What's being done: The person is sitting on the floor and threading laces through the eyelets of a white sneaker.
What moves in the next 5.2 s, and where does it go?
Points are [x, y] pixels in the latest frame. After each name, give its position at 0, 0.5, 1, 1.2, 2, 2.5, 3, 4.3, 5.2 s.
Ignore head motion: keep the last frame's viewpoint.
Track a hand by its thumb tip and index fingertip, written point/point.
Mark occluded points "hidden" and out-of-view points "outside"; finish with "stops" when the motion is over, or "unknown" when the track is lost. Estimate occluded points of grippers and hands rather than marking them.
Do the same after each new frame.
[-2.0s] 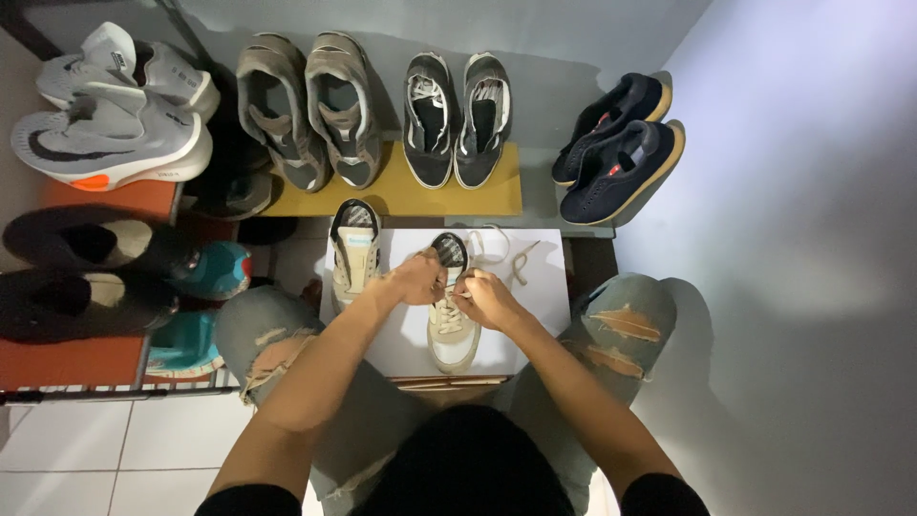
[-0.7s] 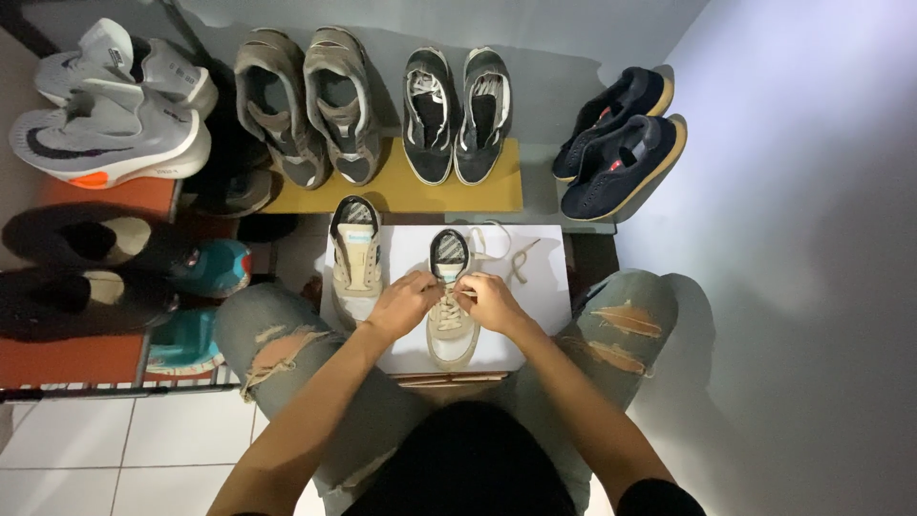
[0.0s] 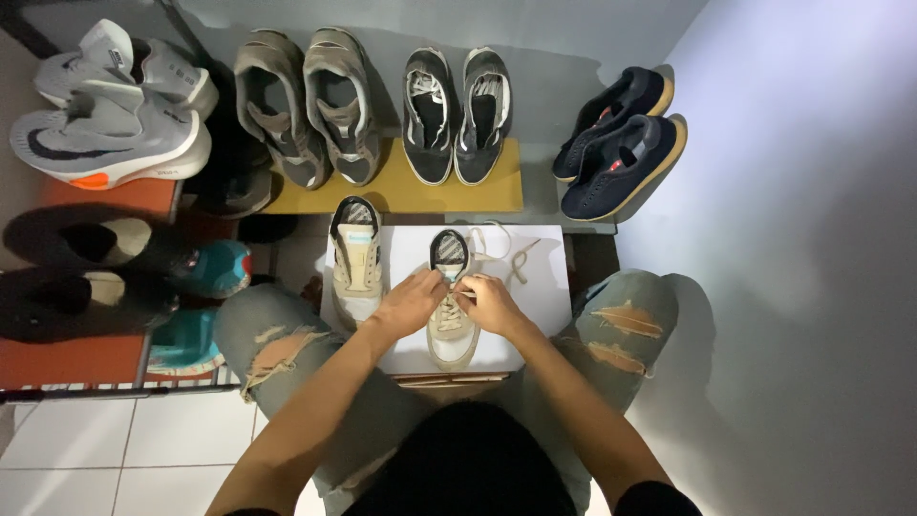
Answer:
cream shoelace: [458, 287] [459, 288] [456, 288] [457, 287] [460, 287] [461, 287] [469, 288] [499, 266] [479, 269]
left hand: [441, 295]/[442, 292] [440, 300]/[438, 296] [437, 283]/[442, 275] [443, 285]/[446, 281] [443, 288]/[445, 280] [451, 298]/[447, 293] [450, 298]/[451, 296] [460, 305]/[450, 304] [465, 268]/[463, 277]
right hand: [455, 294]/[456, 294] [457, 296]/[457, 294] [455, 295]/[457, 293] [457, 297]/[456, 296] [463, 295]/[468, 292] [460, 293]/[466, 293] [480, 290]/[481, 289] [534, 235]/[538, 247] [483, 270]/[488, 283]

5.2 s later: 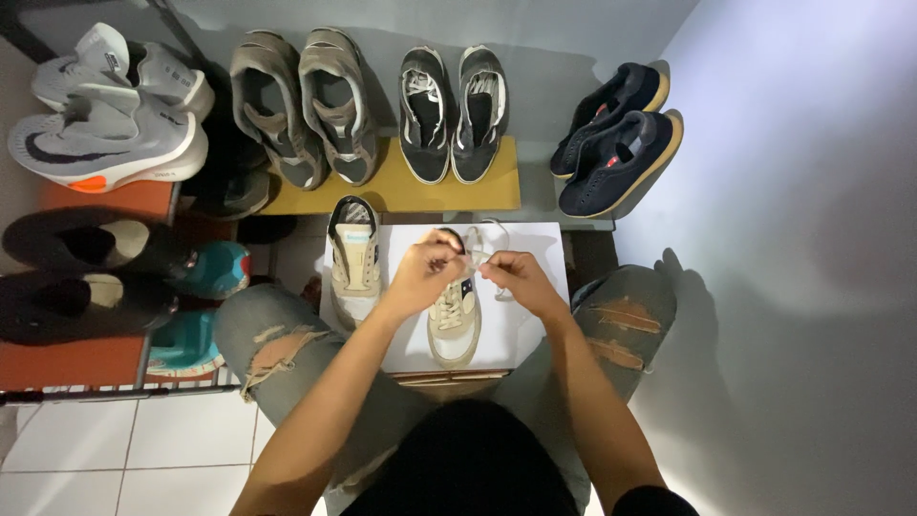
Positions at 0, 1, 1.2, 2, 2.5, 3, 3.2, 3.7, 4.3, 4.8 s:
cream shoelace: [477, 267] [468, 277] [467, 273] [475, 270] [486, 276] [480, 277] [488, 281] [495, 282] [491, 279] [512, 289]
left hand: [462, 265]/[461, 274] [384, 297]/[388, 311] [376, 290]/[384, 304] [378, 286]/[385, 301] [488, 247]/[486, 254] [565, 245]/[563, 246] [584, 249]/[578, 254] [592, 272]/[589, 275] [585, 278]/[587, 253] [515, 263]/[518, 256]
right hand: [481, 267]/[486, 280] [552, 250]/[550, 254] [556, 258]/[548, 248] [572, 241]/[572, 238] [504, 287]/[506, 281] [468, 302]/[473, 298] [462, 295]/[467, 296] [463, 290]/[468, 288] [461, 292]/[467, 292] [469, 296]/[471, 292]

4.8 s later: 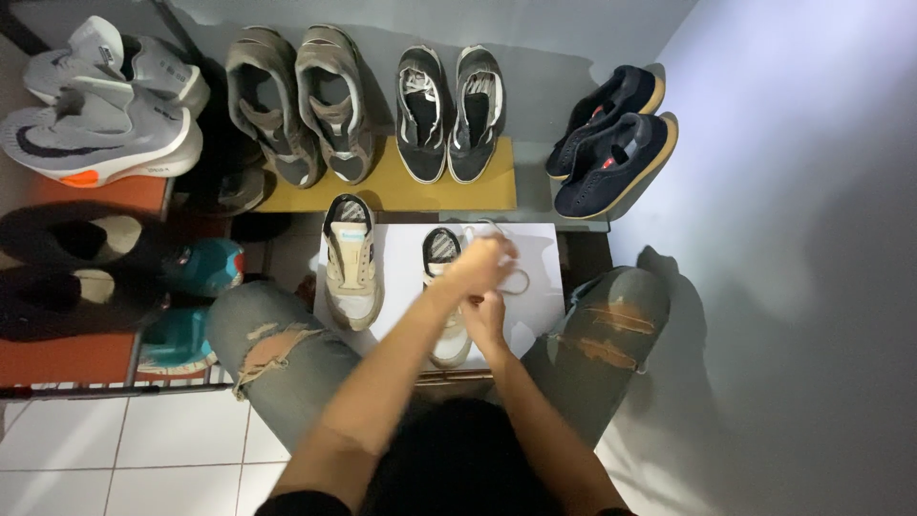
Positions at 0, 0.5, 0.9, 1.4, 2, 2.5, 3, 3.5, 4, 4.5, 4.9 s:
cream shoelace: [507, 290] [479, 280] [480, 278] [478, 279] [463, 278] [456, 281] [453, 277] [452, 278] [446, 282] stops
left hand: [510, 263]/[514, 256] [445, 281]/[448, 278] [446, 283]/[450, 279] [442, 280]/[446, 275] [444, 283]/[443, 276] [446, 285]/[444, 278] [440, 289]/[440, 280] [436, 289]/[431, 282] [429, 283]/[425, 274] [441, 289]/[437, 280] [435, 284]/[434, 283]
right hand: [464, 295]/[466, 291] [456, 289]/[458, 288] [455, 290]/[457, 288] [453, 291]/[456, 289] [457, 288]/[456, 269] [455, 292]/[454, 273] [454, 286]/[451, 277] [457, 292]/[459, 275] [450, 294]/[454, 280] [451, 291]/[461, 279] [453, 292]/[462, 278]

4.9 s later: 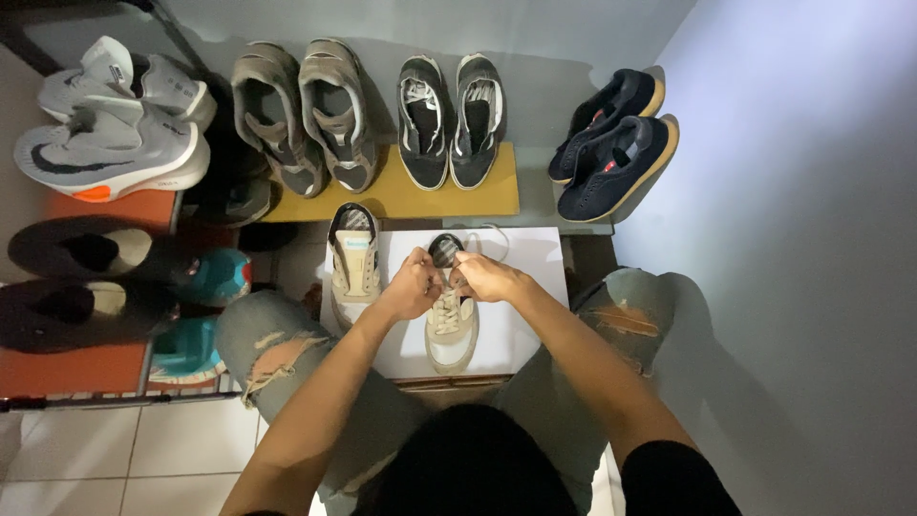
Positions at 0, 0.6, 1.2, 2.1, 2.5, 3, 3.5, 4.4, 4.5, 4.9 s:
cream shoelace: [449, 288] [430, 284] [417, 280] [387, 267] [375, 263] [390, 266] [428, 280] [462, 288] stops
left hand: [439, 290]/[438, 289] [410, 279]/[411, 284] [378, 269]/[375, 275] [300, 245]/[307, 248] [269, 238]/[276, 231] [294, 238]/[306, 236] [406, 265]/[406, 258] [446, 291]/[446, 283] stops
right hand: [456, 298]/[466, 284] [457, 299]/[465, 287] [458, 296]/[464, 289] [455, 295]/[458, 282] [457, 296]/[462, 286] [458, 295]/[459, 285] [458, 293]/[456, 288] [469, 303]/[475, 285] [469, 301]/[474, 287] [478, 299]/[477, 282]

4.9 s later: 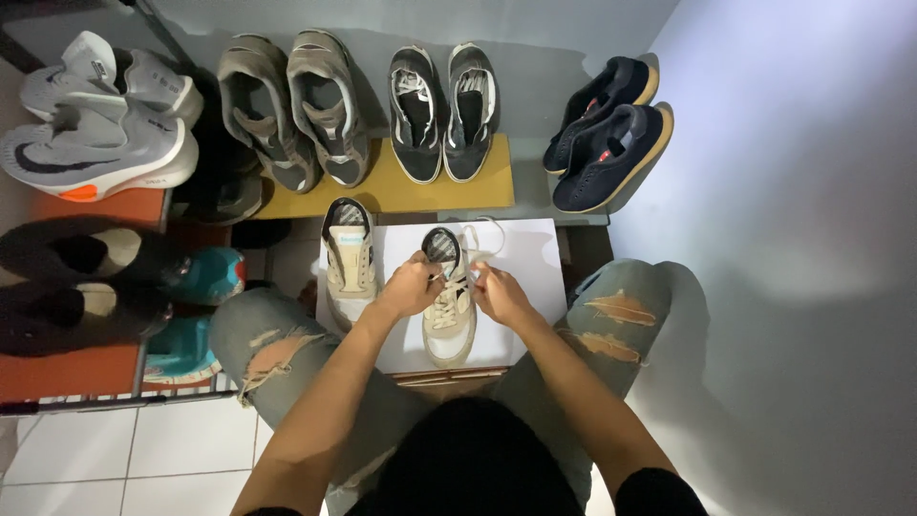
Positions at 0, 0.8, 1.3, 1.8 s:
right hand: [474, 292]/[473, 275] [491, 271]/[490, 267] [488, 288]/[486, 282] [489, 296]/[493, 292]

